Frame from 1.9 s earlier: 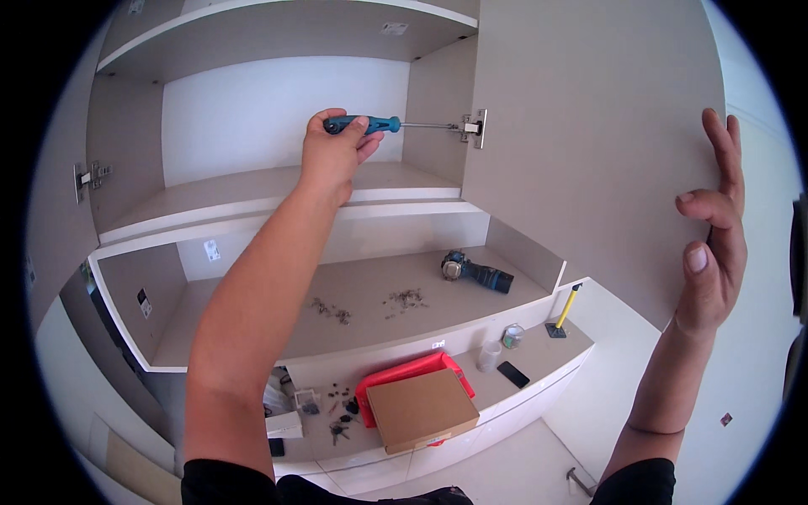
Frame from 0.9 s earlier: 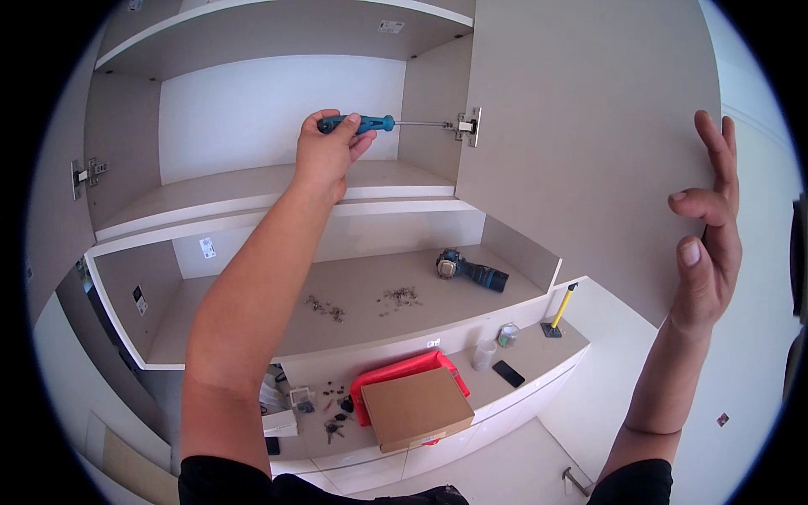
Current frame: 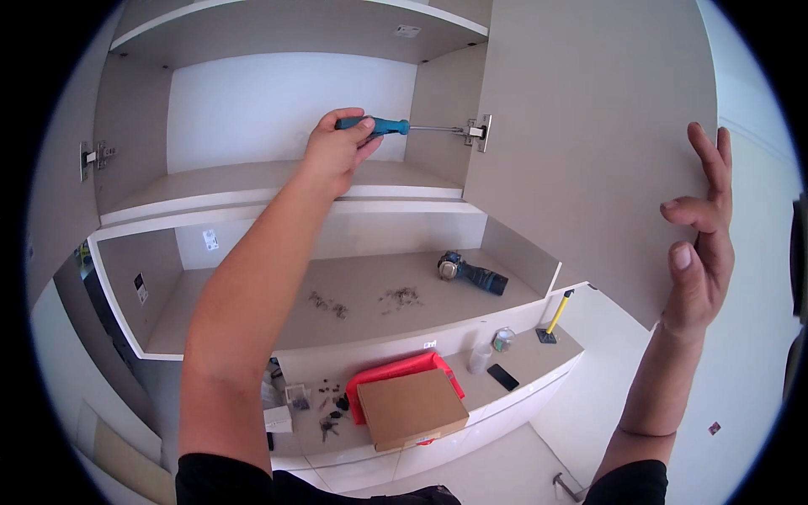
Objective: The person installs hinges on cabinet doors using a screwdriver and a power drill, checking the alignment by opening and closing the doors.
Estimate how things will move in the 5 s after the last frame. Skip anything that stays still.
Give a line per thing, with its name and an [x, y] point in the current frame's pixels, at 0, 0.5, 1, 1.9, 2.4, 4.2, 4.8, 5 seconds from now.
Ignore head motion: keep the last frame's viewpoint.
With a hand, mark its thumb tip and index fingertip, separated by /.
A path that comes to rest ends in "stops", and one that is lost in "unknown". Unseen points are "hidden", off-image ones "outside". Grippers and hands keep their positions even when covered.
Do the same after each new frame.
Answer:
teal-handled screwdriver: [395, 128] [252, 392] hidden [199, 270] [209, 248] [338, 481] [364, 490] [366, 488]
white cabinet door: [593, 146] [377, 77] [364, 70] [367, 104] [366, 120] [368, 103] stops
white cabinet door with tape tab: [59, 164] [59, 164] hidden [154, 122] [160, 130] [160, 116] stops
left hand: [368, 119]/[359, 114] [253, 391]/[242, 358] unknown
right hand: [661, 239]/[660, 211] [376, 297]/[345, 225] [303, 228]/[275, 183] [360, 249]/[328, 197] [358, 251]/[331, 195] [367, 494]/[367, 493] [390, 498]/[390, 501] [391, 498]/[391, 500]

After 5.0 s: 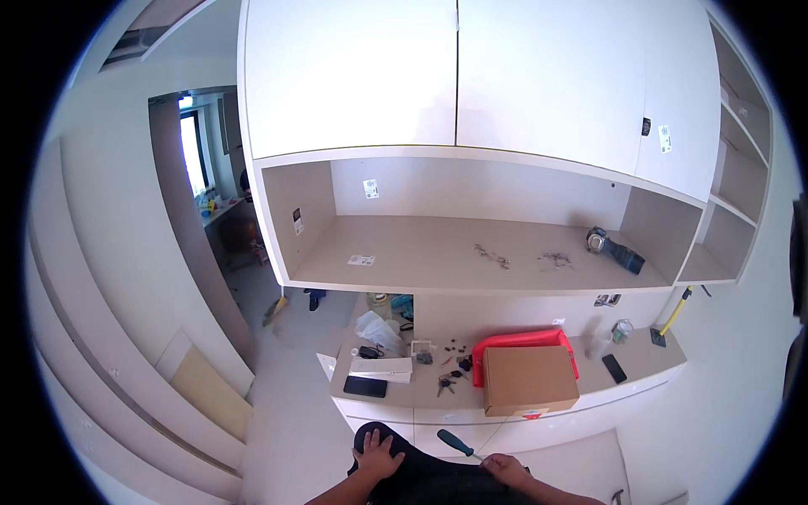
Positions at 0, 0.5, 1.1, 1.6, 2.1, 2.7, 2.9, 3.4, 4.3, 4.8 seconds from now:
teal-handled screwdriver: [465, 448] [469, 423] [474, 429] [548, 305] [580, 248] hidden hidden hidden hidden hidden
blue cordless drill: [614, 250] [614, 250] [614, 250] [614, 250] [614, 250] [625, 259] [629, 262] [638, 270] [417, 66] outside
white cabinet door with tape tab: [348, 69] [348, 69] [348, 69] [348, 69] [348, 69] [348, 69] outside outside [104, 77] [125, 68]
left hand: [404, 456]/[389, 437] [401, 448]/[386, 430] [406, 450]/[393, 430] [413, 446]/[401, 430] [400, 457]/[391, 437] [439, 188]/[430, 181] [454, 46]/[429, 43] [393, 9]/[372, 13] [105, 268]/[92, 260] [108, 273]/[96, 270]
right hand: [485, 462]/[483, 466] [490, 446]/[487, 448] [475, 443]/[478, 433] [556, 340]/[558, 322] [595, 268]/[589, 259] [606, 257]/[609, 243] [605, 267]/[608, 255] [632, 281]/[635, 266] [402, 112]/[390, 110] outside

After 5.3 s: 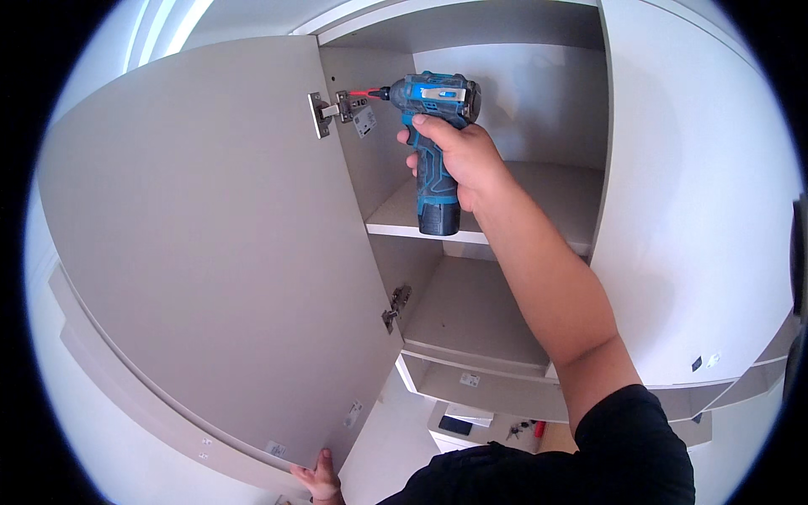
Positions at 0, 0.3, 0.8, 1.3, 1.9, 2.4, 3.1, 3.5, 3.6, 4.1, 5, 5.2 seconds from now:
blue cordless drill: [436, 136] [435, 137] [441, 124] [453, 141] [442, 149] [443, 150] [442, 152] [443, 152] stops
white cabinet door with tape tab: [221, 252] [217, 250] [217, 252] [220, 253] [219, 250] [216, 245] [215, 245] [216, 243] [217, 244] [218, 248] [229, 225] [238, 221]
left hand: [324, 452]/[310, 440] [325, 453]/[311, 443] [329, 456]/[301, 440] [333, 458]/[316, 444] [385, 447]/[370, 433] [310, 458]/[275, 442] [318, 459]/[300, 446] [309, 450]/[298, 438] [306, 454]/[282, 443] [336, 223]/[349, 185] [333, 139]/[342, 109] [337, 135]/[348, 105]
right hand: [415, 118]/[410, 124] [415, 122]/[410, 125] [412, 114]/[411, 119] [434, 126]/[429, 129] [416, 137]/[414, 140] [419, 137]/[415, 142] [417, 138]/[413, 145] [418, 138]/[414, 144] [420, 137]/[415, 143] [419, 135]/[413, 142] [413, 142]/[409, 147] [414, 142]/[409, 146]

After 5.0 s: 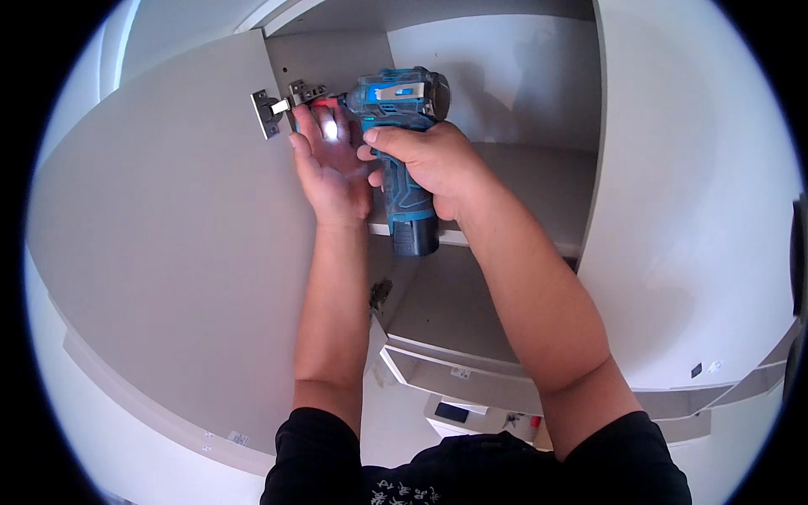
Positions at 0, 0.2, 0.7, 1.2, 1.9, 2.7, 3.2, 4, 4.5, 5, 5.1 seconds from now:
blue cordless drill: [403, 141] [404, 138] [411, 140] [401, 126] [396, 113] [393, 106] [434, 156] [597, 467] [590, 468] [589, 477] [591, 475]
white cabinet door with tape tab: [177, 246] [179, 245] [165, 267] [165, 267] [165, 267] [165, 267] [183, 277] [453, 228] [440, 218] [432, 199] [432, 199]
left hand: [286, 136]/[301, 101] [290, 132]/[307, 96] [313, 144]/[305, 116] [420, 432]/[421, 424] [386, 478]/[388, 473] [377, 475]/[377, 472] [335, 424]/[323, 411] [485, 401]/[453, 371] [495, 380]/[458, 353] [484, 381]/[454, 349] [481, 371]/[458, 338]
right hand: [369, 133]/[368, 137] [370, 132]/[368, 136] [380, 132]/[378, 129] [364, 121]/[364, 121] [360, 118]/[368, 113] [357, 114]/[365, 110] [399, 164]/[400, 146] [598, 480]/[601, 465] [598, 480]/[597, 467] [595, 487]/[595, 474] [594, 488]/[595, 475]

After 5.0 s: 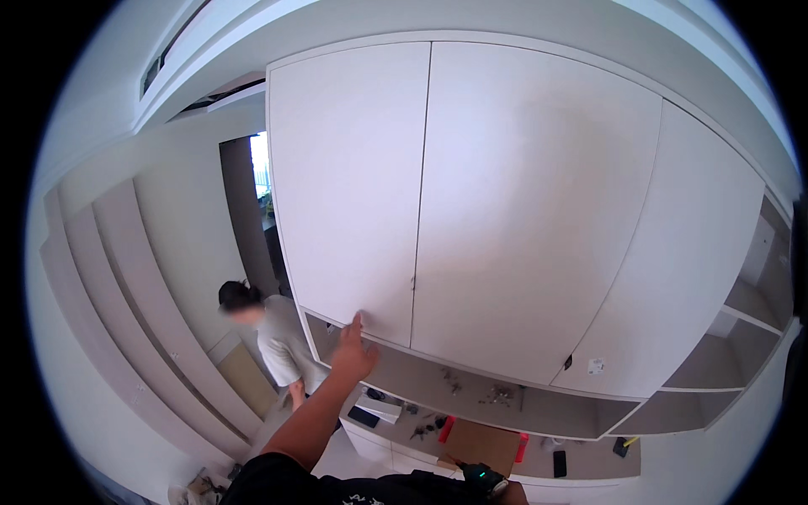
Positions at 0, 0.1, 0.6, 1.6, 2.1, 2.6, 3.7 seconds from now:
blue cordless drill: [482, 478] [484, 477] [462, 471] [426, 486] [432, 493] [435, 487] [444, 497]
left hand: [375, 347]/[355, 313] [372, 333]/[356, 297] [372, 317]/[370, 281] [356, 347]/[362, 315] [368, 389]/[377, 367] [426, 381]/[434, 369] [438, 365]/[444, 363]
right hand: [488, 490]/[489, 477] [488, 491]/[489, 478] [459, 487]/[464, 474] [416, 500]/[428, 493] [419, 504]/[427, 496] [427, 498]/[432, 490] [433, 504]/[437, 497]

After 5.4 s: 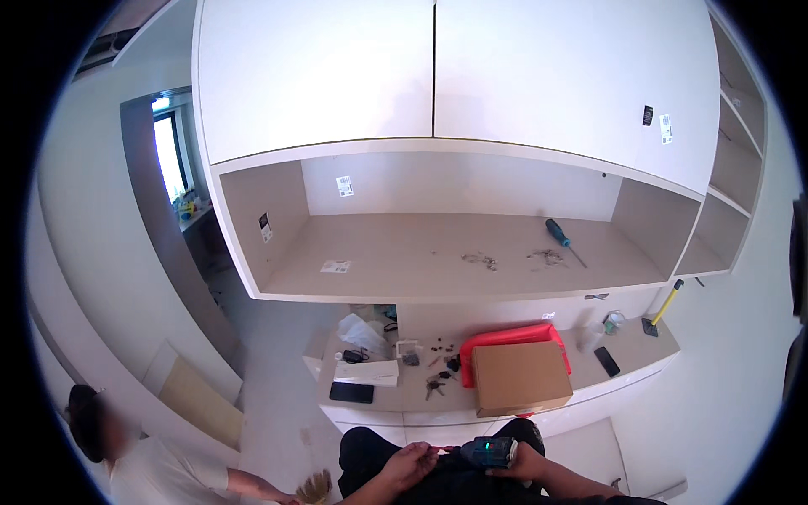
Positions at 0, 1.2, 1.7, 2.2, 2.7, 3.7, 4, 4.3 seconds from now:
blue cordless drill: [490, 453] [547, 351] [650, 247] [621, 224] outside outside outside outside
white cabinet door with tape tab: [316, 69] [316, 69] [288, 7] outside [100, 74] [85, 91] [85, 95] [86, 74]
small metal screw: [436, 449] [455, 316] [541, 205] outside outside outside stops
left hand: [423, 445]/[429, 447] [429, 351]/[438, 360] [435, 16]/[411, 22] outside [48, 201]/[50, 214] [60, 325]/[57, 312] [65, 339]/[60, 328] unknown
right hand: [488, 473]/[488, 457] [535, 376]/[522, 345] [642, 266]/[621, 264] [609, 248]/[594, 227] outside outside outside outside

